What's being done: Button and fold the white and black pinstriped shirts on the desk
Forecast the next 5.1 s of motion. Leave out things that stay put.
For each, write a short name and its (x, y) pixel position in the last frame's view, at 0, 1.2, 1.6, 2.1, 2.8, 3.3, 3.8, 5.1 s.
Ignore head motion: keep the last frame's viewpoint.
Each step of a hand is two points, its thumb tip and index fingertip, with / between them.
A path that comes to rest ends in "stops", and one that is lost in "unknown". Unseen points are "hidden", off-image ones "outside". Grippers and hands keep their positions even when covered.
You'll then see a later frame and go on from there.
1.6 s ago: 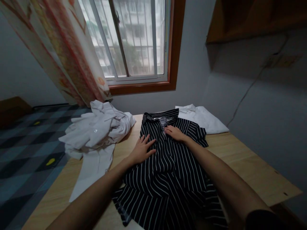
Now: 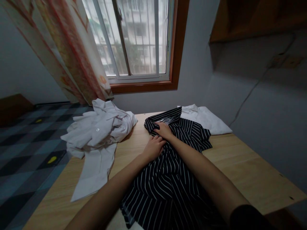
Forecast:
black pinstriped shirt: (172, 166) (169, 163) (167, 164) (168, 164) (168, 163) (169, 164) (164, 160) (165, 162)
left hand: (163, 146)/(166, 143) (145, 119)/(146, 120) (138, 126)/(136, 124) (144, 131)/(140, 133) (151, 126)/(155, 121) (163, 139)/(154, 127) (127, 108)/(124, 107) (155, 173)/(150, 155)
right hand: (155, 129)/(155, 122) (179, 116)/(174, 116) (172, 119)/(175, 116) (186, 118)/(184, 115) (191, 119)/(191, 116) (190, 119)/(191, 116) (173, 115)/(174, 110) (179, 156)/(175, 145)

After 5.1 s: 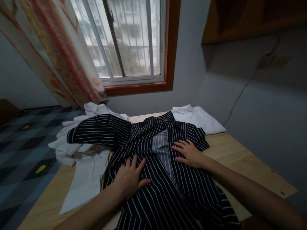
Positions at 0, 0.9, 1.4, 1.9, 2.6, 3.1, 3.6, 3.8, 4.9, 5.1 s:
black pinstriped shirt: (161, 165) (157, 157) (158, 158) (158, 158) (157, 156) stops
left hand: (151, 178)/(145, 159) (139, 110)/(141, 110) (136, 117)/(138, 115) unknown
right hand: (175, 158)/(171, 147) (173, 119)/(168, 117) (175, 119)/(175, 113) (172, 124)/(171, 124) (170, 114)/(177, 112) (176, 111)/(178, 107) (167, 115)/(167, 111) (167, 118)/(164, 108) (162, 119)/(160, 118) (160, 115)/(164, 119)

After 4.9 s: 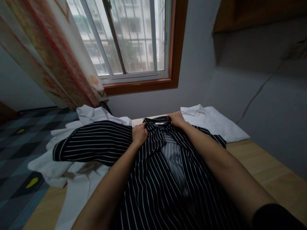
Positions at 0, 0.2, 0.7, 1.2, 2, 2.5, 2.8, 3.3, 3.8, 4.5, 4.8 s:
black pinstriped shirt: (165, 167) (165, 166) (164, 166) (164, 167) (164, 170) (165, 170) (168, 174) (169, 182) (166, 177) (168, 179) (168, 179)
left hand: (145, 128)/(145, 123) (145, 119)/(140, 120) (148, 124)/(146, 124) (146, 119)/(144, 117) (150, 132)/(153, 130) (151, 127)/(154, 117) (168, 154)/(165, 148) (161, 160)/(159, 161) (168, 177)/(164, 173) (176, 185)/(173, 167) (187, 190)/(189, 163)
right hand: (170, 122)/(167, 120) (168, 118)/(172, 123) (168, 119)/(168, 118) (177, 113)/(176, 113) (189, 127)/(185, 126) (168, 124)/(166, 118) (190, 142)/(188, 136) (177, 164)/(169, 149) (180, 138)/(179, 133) (211, 154)/(207, 146) (226, 116)/(217, 113)

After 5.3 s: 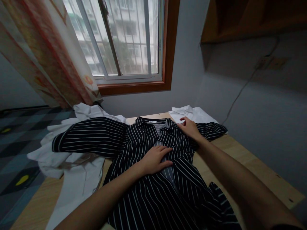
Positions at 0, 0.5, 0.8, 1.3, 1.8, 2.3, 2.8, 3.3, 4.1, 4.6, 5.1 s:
left hand: (171, 162)/(172, 149) (150, 136)/(148, 140) (156, 145)/(151, 148) (161, 130)/(164, 124) (161, 121)/(162, 121) (165, 134)/(166, 129) (165, 131)/(164, 127) (157, 137)/(148, 135) (156, 139)/(154, 136) (149, 130)/(148, 126) (148, 129)/(148, 126)
right hand: (180, 125)/(180, 121) (165, 136)/(163, 130) (166, 124)/(162, 119) (178, 140)/(178, 131) (188, 143)/(190, 142) (191, 186)/(183, 163) outside (161, 137)/(161, 126) (160, 114)/(159, 115) (154, 127)/(158, 127) (154, 131)/(159, 129)

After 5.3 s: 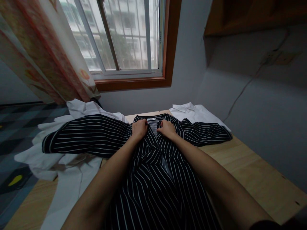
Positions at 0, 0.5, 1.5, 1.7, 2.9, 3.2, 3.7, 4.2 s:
left hand: (146, 125)/(147, 124) (151, 125)/(152, 123) (150, 124)/(152, 119) (153, 126)/(157, 124) (153, 128)/(154, 129) (149, 123)/(149, 123) (154, 128)/(154, 128) (164, 128)/(158, 129)
right hand: (158, 130)/(161, 126) (157, 124)/(157, 125) (160, 125)/(158, 126) (156, 128)/(154, 129) (161, 124)/(158, 124) (162, 127)/(158, 131) (166, 117)/(165, 119) (169, 114)/(168, 115)

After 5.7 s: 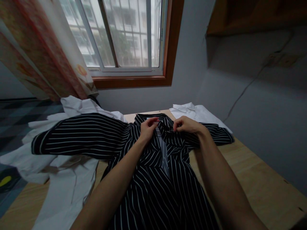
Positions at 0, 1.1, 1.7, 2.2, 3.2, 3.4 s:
left hand: (157, 123)/(159, 118) (156, 125)/(155, 125) (148, 124)/(148, 119) (148, 127)/(148, 125) (152, 126)/(150, 124) (151, 126)/(149, 124)
right hand: (178, 130)/(174, 133) (161, 129)/(166, 133) (163, 125)/(165, 121) (166, 119)/(164, 121) (157, 123)/(156, 124) (158, 122)/(157, 124)

